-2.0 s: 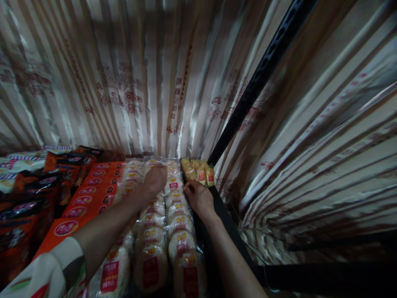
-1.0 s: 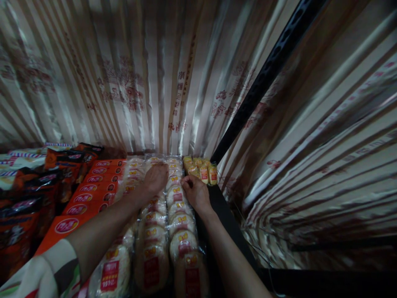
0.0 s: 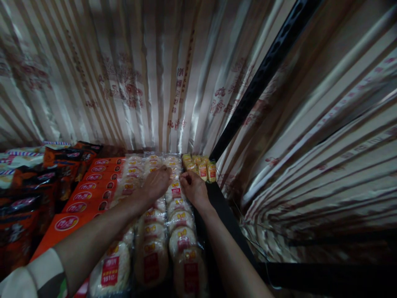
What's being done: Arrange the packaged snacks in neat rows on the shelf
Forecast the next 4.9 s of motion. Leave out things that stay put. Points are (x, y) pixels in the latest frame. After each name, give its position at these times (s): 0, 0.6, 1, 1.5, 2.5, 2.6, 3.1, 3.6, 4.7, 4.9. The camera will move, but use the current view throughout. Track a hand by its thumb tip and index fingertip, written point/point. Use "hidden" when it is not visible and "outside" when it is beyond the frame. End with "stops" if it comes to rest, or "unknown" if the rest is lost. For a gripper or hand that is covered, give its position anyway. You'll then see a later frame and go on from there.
round rice cracker pack with red label: (181, 221) (181, 221) (181, 221) (181, 221) (181, 221) (181, 221) (180, 217) (180, 213) stops
round rice cracker pack with red label: (179, 207) (179, 207) (179, 205) (178, 203) (179, 202) (179, 202) (179, 196) (179, 196) hidden hidden
left hand: (170, 180)/(170, 179) (167, 178)/(169, 179) (167, 178)/(169, 179) (171, 182)/(170, 185) (175, 194)/(174, 193) (175, 194)/(175, 193) (175, 196)/(174, 193) (177, 199)/(175, 195) (178, 204)/(174, 196) (177, 204)/(174, 196)
right hand: (183, 179)/(181, 179) (185, 192)/(188, 194) (185, 191)/(185, 192) (186, 188)/(185, 190) (186, 200)/(195, 208) (183, 209)/(193, 211) (184, 202)/(188, 205) (185, 199)/(188, 202) (189, 219)/(194, 222) (187, 213)/(192, 219)

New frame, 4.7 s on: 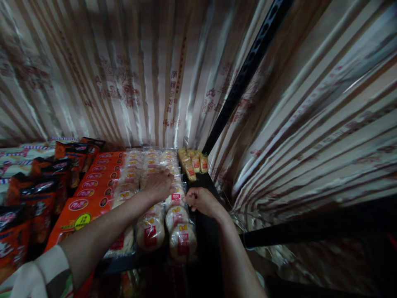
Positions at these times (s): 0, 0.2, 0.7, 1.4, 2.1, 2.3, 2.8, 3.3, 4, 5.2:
round rice cracker pack with red label: (183, 242) (183, 242) (183, 242) (183, 242) (180, 229) (179, 227) (181, 222) (179, 220) (179, 222) (178, 226)
round rice cracker pack with red label: (177, 219) (177, 216) (177, 212) (176, 212) (175, 208) stops
left hand: (174, 188)/(171, 183) (174, 188)/(171, 183) (175, 187)/(171, 183) (173, 197)/(171, 195) (173, 197)/(170, 196) (176, 196)/(171, 195) (181, 254)/(189, 235) (186, 255)/(189, 236) (187, 249)/(188, 235) (151, 159)/(150, 152)
right hand: (183, 201)/(187, 203) (182, 196)/(186, 200) (185, 195)/(188, 198) (187, 214)/(195, 218) (185, 206)/(191, 210) (184, 206)/(190, 209) (183, 206)/(188, 208) (188, 180)/(183, 180) (178, 184)/(179, 178) (157, 158)/(159, 151)

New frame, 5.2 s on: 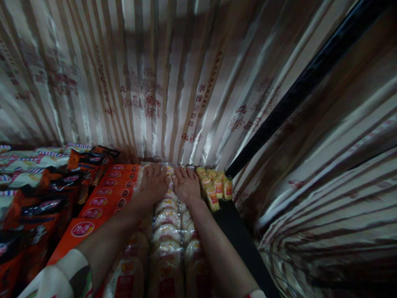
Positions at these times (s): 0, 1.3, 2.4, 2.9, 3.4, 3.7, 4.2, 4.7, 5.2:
left hand: (168, 178)/(166, 168) (165, 175)/(165, 171) (170, 179)/(170, 169) (170, 198)/(169, 183) outside/(221, 275) outside/(222, 293) outside/(207, 283) outside/(202, 275) (148, 232)/(143, 207)
right hand: (174, 176)/(176, 168) (170, 177)/(172, 169) (177, 175)/(178, 165) (196, 207)/(197, 194) (208, 204)/(201, 199) (206, 207)/(201, 198) (207, 206)/(201, 197) (203, 208)/(200, 197) (200, 211)/(200, 199)

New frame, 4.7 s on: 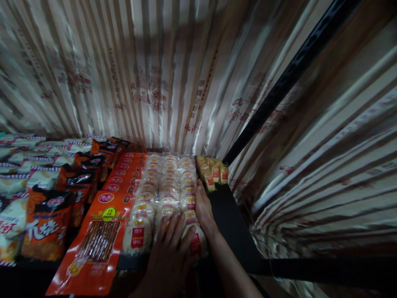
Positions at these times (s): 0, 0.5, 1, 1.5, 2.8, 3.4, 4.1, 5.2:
left hand: (195, 255)/(196, 230) (155, 201)/(151, 183) (156, 200)/(154, 185) (156, 189)/(150, 175) (151, 287)/(168, 258) (148, 274)/(151, 244) (154, 273)/(164, 246) (194, 215)/(203, 195)
right hand: (200, 186)/(199, 180) (197, 188)/(198, 181) (188, 199)/(194, 186) (191, 190)/(195, 179) (191, 248)/(197, 224) (180, 250)/(193, 224) (171, 242)/(181, 219) (214, 189)/(219, 182)

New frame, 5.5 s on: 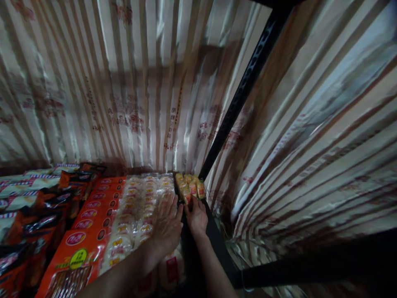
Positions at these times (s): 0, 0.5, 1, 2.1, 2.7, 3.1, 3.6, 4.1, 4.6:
small yellow snack packet: (186, 195) (182, 188) hidden hidden hidden hidden (182, 197) (181, 196) (182, 202)
left hand: (181, 222)/(182, 206) (180, 204)/(185, 192) (187, 198)/(190, 190) (186, 193)/(187, 189) (185, 191)/(184, 191) (184, 190)/(184, 190) (185, 189)/(184, 192) (184, 189)/(183, 192) (179, 184)/(183, 186)
right hand: (188, 204)/(192, 196) (192, 198)/(199, 193) (196, 196)/(202, 191) (194, 197)/(200, 191) (194, 197)/(199, 192) (194, 196)/(200, 191) (195, 196)/(200, 191) (196, 198)/(202, 192) (186, 211)/(187, 204)

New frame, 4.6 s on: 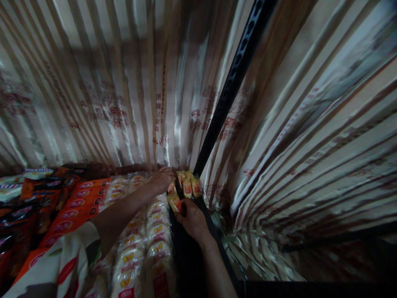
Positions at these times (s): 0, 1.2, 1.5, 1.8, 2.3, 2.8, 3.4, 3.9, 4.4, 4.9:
small yellow snack packet: (175, 203) (175, 203) (176, 202) (179, 199) (196, 190) (196, 189) (196, 188) (189, 190) (184, 188) (182, 189)
left hand: (171, 182)/(176, 183) (175, 173)/(180, 173) (175, 173)/(179, 174) (174, 173)/(179, 173) (183, 179)/(183, 180) (182, 179)/(184, 180) (180, 177)/(182, 181) (178, 174)/(179, 178) (177, 175)/(178, 178) (180, 176)/(183, 181)
right hand: (180, 213)/(180, 204) (178, 216)/(178, 207) (179, 214)/(179, 206) (181, 211)/(182, 204) (194, 199)/(197, 194) (195, 197)/(198, 193) (194, 197)/(197, 193) (189, 199)/(192, 191) (185, 199)/(188, 190) (184, 199)/(186, 190)

